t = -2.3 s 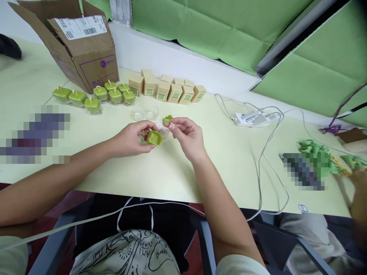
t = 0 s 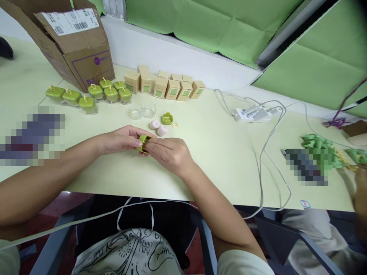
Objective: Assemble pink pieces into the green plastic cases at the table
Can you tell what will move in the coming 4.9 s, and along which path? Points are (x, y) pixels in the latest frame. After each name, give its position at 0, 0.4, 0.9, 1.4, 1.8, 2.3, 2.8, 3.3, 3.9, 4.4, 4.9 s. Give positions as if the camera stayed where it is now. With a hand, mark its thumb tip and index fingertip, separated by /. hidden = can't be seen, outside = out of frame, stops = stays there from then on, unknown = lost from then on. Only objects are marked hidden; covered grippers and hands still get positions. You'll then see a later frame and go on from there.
green plastic case: (143, 144) (144, 143) (142, 141) (143, 142) (146, 144) (147, 146) (147, 148) (146, 149) (146, 148) (146, 146) (138, 127)
left hand: (147, 148)/(157, 142) (148, 148)/(157, 143) (144, 142)/(154, 142) (144, 143)/(154, 142) (145, 147)/(157, 145) (147, 150)/(157, 146) (147, 152)/(158, 146) (145, 157)/(158, 147) (148, 152)/(159, 147) (148, 150)/(157, 144) (141, 134)/(141, 122)
right hand: (146, 149)/(141, 150) (146, 146)/(145, 151) (148, 148)/(142, 148) (149, 144)/(145, 145) (145, 144)/(146, 136) (145, 148)/(146, 140) (143, 151)/(145, 140) (144, 147)/(145, 142) (141, 149)/(146, 141) (144, 146)/(148, 134) (178, 123)/(179, 118)

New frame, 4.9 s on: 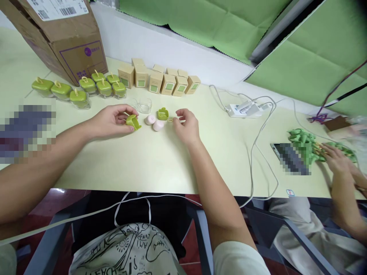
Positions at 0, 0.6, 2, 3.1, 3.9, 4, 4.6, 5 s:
green plastic case: (163, 114) (163, 114) (131, 113) (139, 126) (141, 136) stops
small yellow loop: (171, 119) hidden hidden (156, 123) hidden hidden hidden hidden
left hand: (136, 129)/(136, 117) (135, 131)/(139, 119) (128, 100)/(137, 107) (143, 114)/(147, 124) (152, 119)/(141, 141) (152, 119)/(142, 142) (155, 124)/(146, 138) (155, 126)/(146, 138)
right hand: (174, 119)/(174, 114) (170, 118)/(167, 117) (172, 121)/(170, 122) (151, 127)/(152, 121) (143, 136)/(137, 138) (142, 136)/(136, 139) stops

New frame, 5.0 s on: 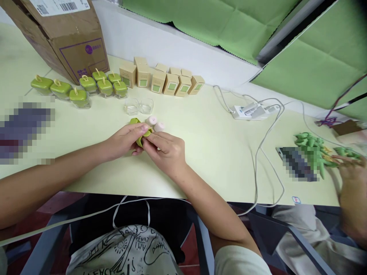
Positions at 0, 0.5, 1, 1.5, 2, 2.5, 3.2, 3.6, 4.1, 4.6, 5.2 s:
green plastic case: (143, 136) (141, 135) (141, 136) (143, 139) (143, 142) (154, 133) (152, 134) (154, 133) (151, 130) (131, 109) (138, 120)
pale pink piece: (159, 127) (159, 127) hidden hidden hidden hidden hidden hidden hidden (160, 126) (167, 117)
left hand: (156, 128)/(147, 141) (155, 124)/(145, 136) (156, 126)/(146, 139) (155, 124)/(149, 135) (156, 126)/(149, 136) (152, 119)/(151, 128) (154, 136)/(146, 132) (153, 134)/(145, 131) (154, 144)/(156, 120) (134, 117)/(137, 101) (137, 126)/(145, 113)
right hand: (144, 137)/(138, 143) (150, 139)/(136, 138) (148, 136)/(139, 140) (141, 138)/(142, 129) (137, 139)/(138, 135) (147, 133)/(150, 129) (146, 134)/(147, 126) (149, 130)/(149, 126) (151, 124)/(149, 125) (156, 129)/(160, 125) (162, 122)/(164, 109)

